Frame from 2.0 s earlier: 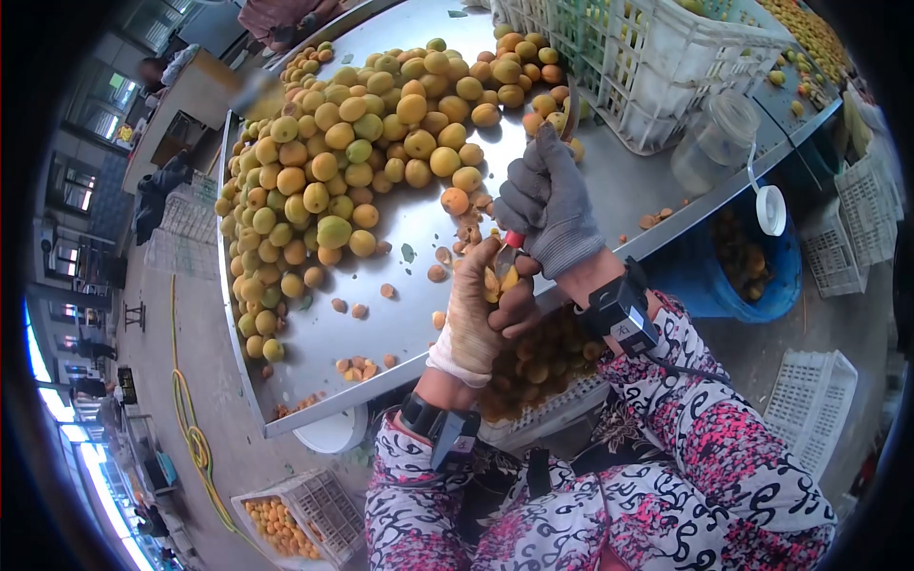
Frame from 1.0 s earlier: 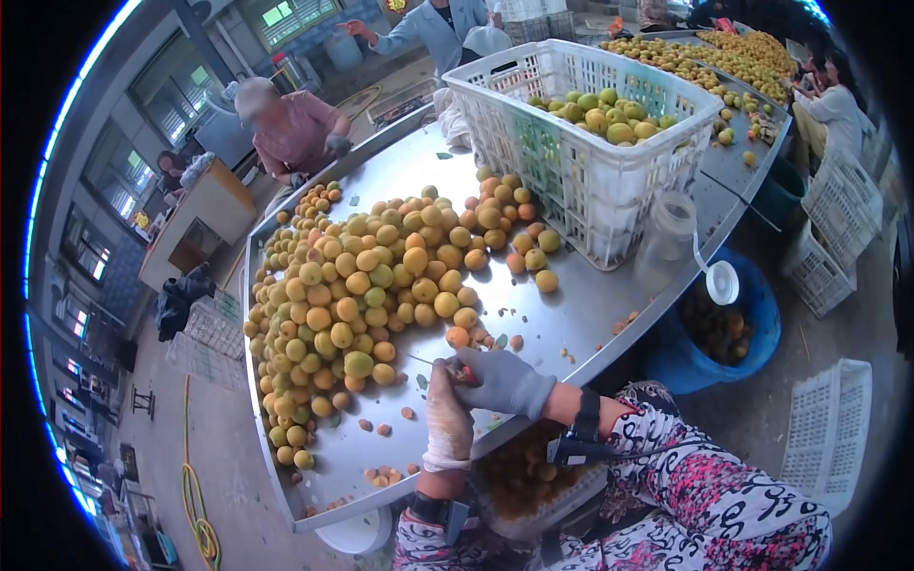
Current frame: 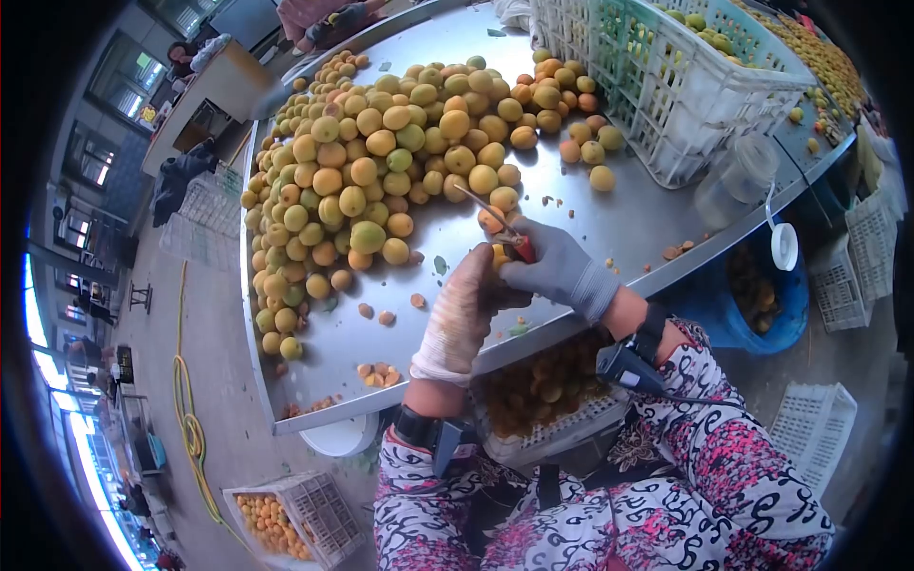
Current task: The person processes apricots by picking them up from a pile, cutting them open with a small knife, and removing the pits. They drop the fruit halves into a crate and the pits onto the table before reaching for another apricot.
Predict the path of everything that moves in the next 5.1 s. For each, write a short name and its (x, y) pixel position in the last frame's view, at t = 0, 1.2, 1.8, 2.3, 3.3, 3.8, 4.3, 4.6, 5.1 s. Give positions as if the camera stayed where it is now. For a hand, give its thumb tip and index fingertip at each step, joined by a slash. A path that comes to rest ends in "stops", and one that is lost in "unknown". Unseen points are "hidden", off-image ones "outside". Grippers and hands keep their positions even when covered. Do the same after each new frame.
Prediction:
small curved knife with red handle: (514, 237) (522, 256) (589, 183) (554, 211) (508, 250) (497, 260) (495, 274) (496, 267) (491, 261)
cut yellow apricot: (498, 257) (447, 264) (564, 364) hidden hidden hidden hidden hidden hidden
yellow apricot: (396, 251) (396, 251) (396, 251) (391, 251) (453, 249) (447, 249) (446, 253) (446, 250) (451, 246)
left hand: (488, 262)/(498, 243) (427, 251)/(445, 244) (569, 375)/(575, 346) (408, 247)/(376, 266) (440, 257)/(462, 219) (436, 257)/(456, 216) (436, 254)/(455, 220) (468, 253)/(459, 226) (464, 252)/(459, 227)
right hand: (501, 270)/(505, 247) (502, 282)/(508, 269) (589, 158)/(568, 181) (544, 193)/(528, 215) (503, 264)/(499, 269) (494, 278)/(494, 275) (478, 297)/(479, 280) (487, 284)/(486, 280) (484, 275)/(481, 279)

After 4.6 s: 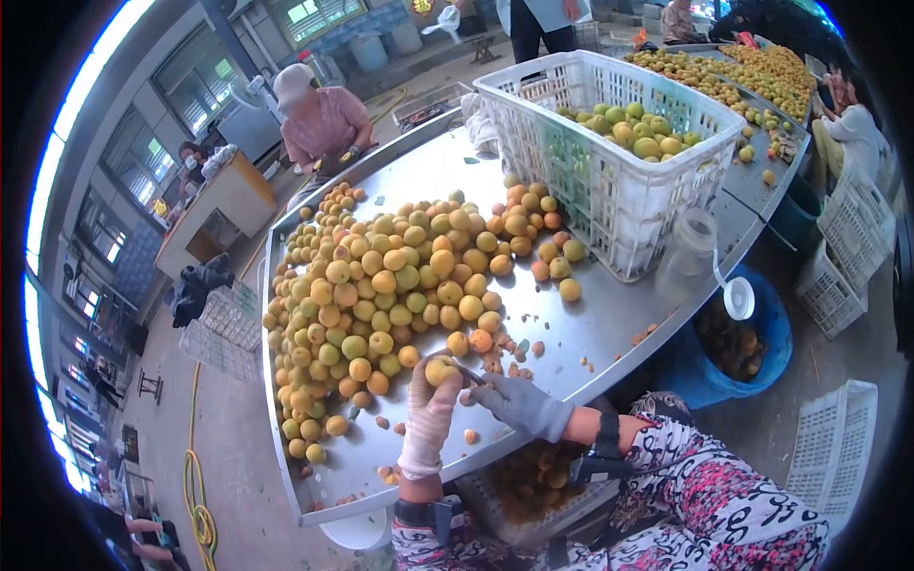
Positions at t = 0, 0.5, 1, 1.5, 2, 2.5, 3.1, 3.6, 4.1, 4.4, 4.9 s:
small curved knife with red handle: (481, 381) (476, 377) (474, 380) (476, 380) (479, 381) (470, 376) (466, 379) (466, 382) (466, 373) (470, 376) (460, 382)
left hand: (456, 374)/(449, 354) (453, 373)/(449, 355) (448, 371)/(454, 354) (440, 364)/(464, 349) (436, 364)/(457, 352) (442, 364)/(448, 356) (444, 365)/(449, 354) (441, 371)/(455, 362) (451, 376)/(456, 360) (432, 367)/(450, 361) (427, 368)/(444, 366)

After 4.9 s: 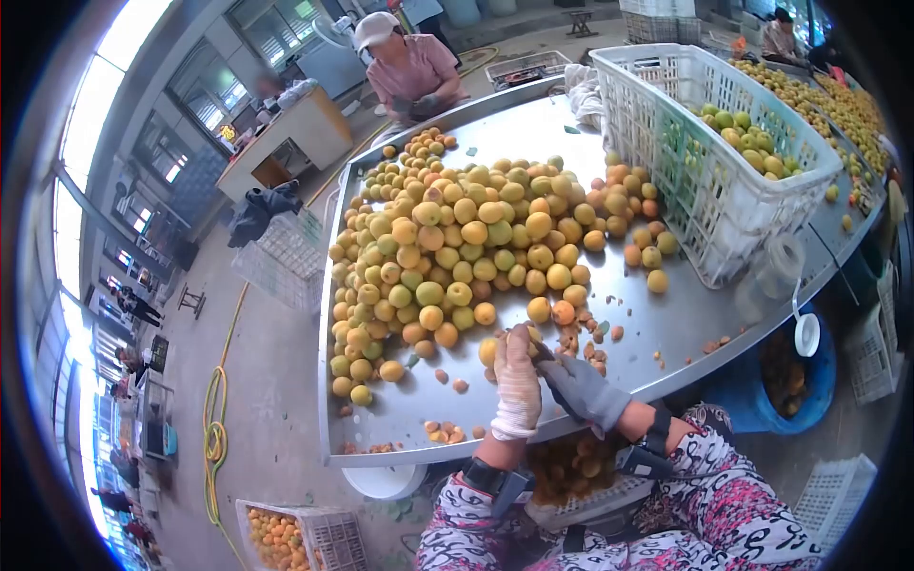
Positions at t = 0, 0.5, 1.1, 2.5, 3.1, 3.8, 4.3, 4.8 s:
small curved knife with red handle: (543, 351) (547, 359) (550, 355) (577, 334) (585, 335) (596, 328) (598, 330) (590, 344)
yellow apricot: (526, 340) (528, 349) (528, 346) (558, 356) (560, 355) (573, 357) (569, 354) (555, 345)
left hand: (516, 331)/(531, 332) (527, 341)/(535, 336) (530, 341)/(530, 337) (568, 367)/(560, 333) (566, 363)/(561, 331) (590, 363)/(572, 327) (580, 355)/(572, 330) (545, 333)/(558, 325)
right hand: (541, 366)/(536, 367) (544, 388)/(535, 376) (543, 372)/(541, 377) (560, 353)/(558, 345) (567, 339)/(560, 329) (578, 345)/(570, 334) (575, 340)/(563, 349) (562, 353)/(564, 338)

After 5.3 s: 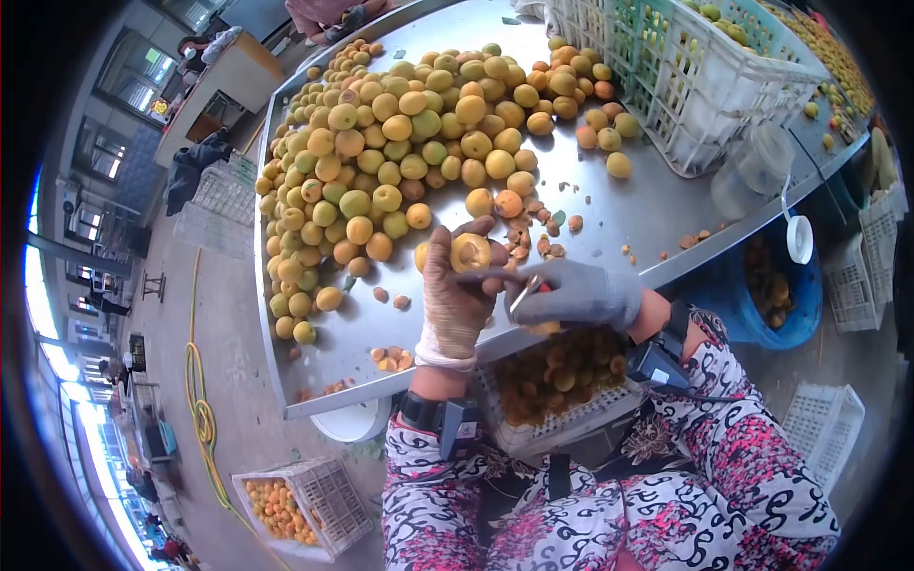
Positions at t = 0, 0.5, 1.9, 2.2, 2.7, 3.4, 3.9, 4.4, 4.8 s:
small curved knife with red handle: (528, 283) (606, 188) (608, 179) (599, 187) (510, 277) (528, 224) (544, 205) (544, 200) (533, 207)
yellow apricot: (470, 254) (511, 269) (547, 295) (549, 294) hidden hidden (485, 282) hidden hidden
large yellow-green apricot: (426, 258) (426, 258) (426, 258) (426, 258) (426, 258) (426, 258) (426, 258) (428, 256) (478, 249)
left hand: (437, 233)/(484, 225) (492, 245)/(522, 238) (537, 257)/(560, 280) (536, 259)/(563, 275) (510, 226)/(531, 231) (478, 234)/(481, 209) (474, 248)/(507, 250) (433, 256)/(401, 234) (485, 270)/(466, 215)
right hand: (511, 312)/(500, 304) (602, 151)/(592, 195) (593, 153)/(594, 210) (572, 182)/(563, 207) (473, 283)/(495, 276) (498, 242)/(490, 250) (524, 225)/(523, 214) (524, 209)/(519, 208) (517, 214)/(510, 225)

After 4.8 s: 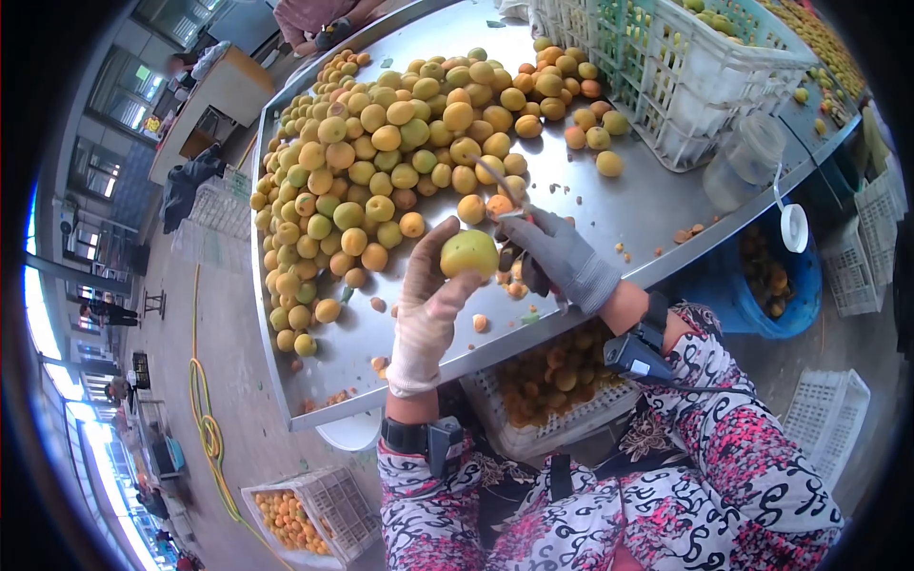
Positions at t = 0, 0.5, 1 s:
small curved knife with red handle: (521, 213) (524, 216) (501, 275)
large yellow-green apricot: (468, 257) (466, 266) (434, 275)
left hand: (475, 278)/(455, 224) (469, 276)/(463, 230) (417, 295)/(438, 229)
right hand: (505, 221)/(500, 231) (506, 224)/(500, 232) (496, 296)/(505, 291)

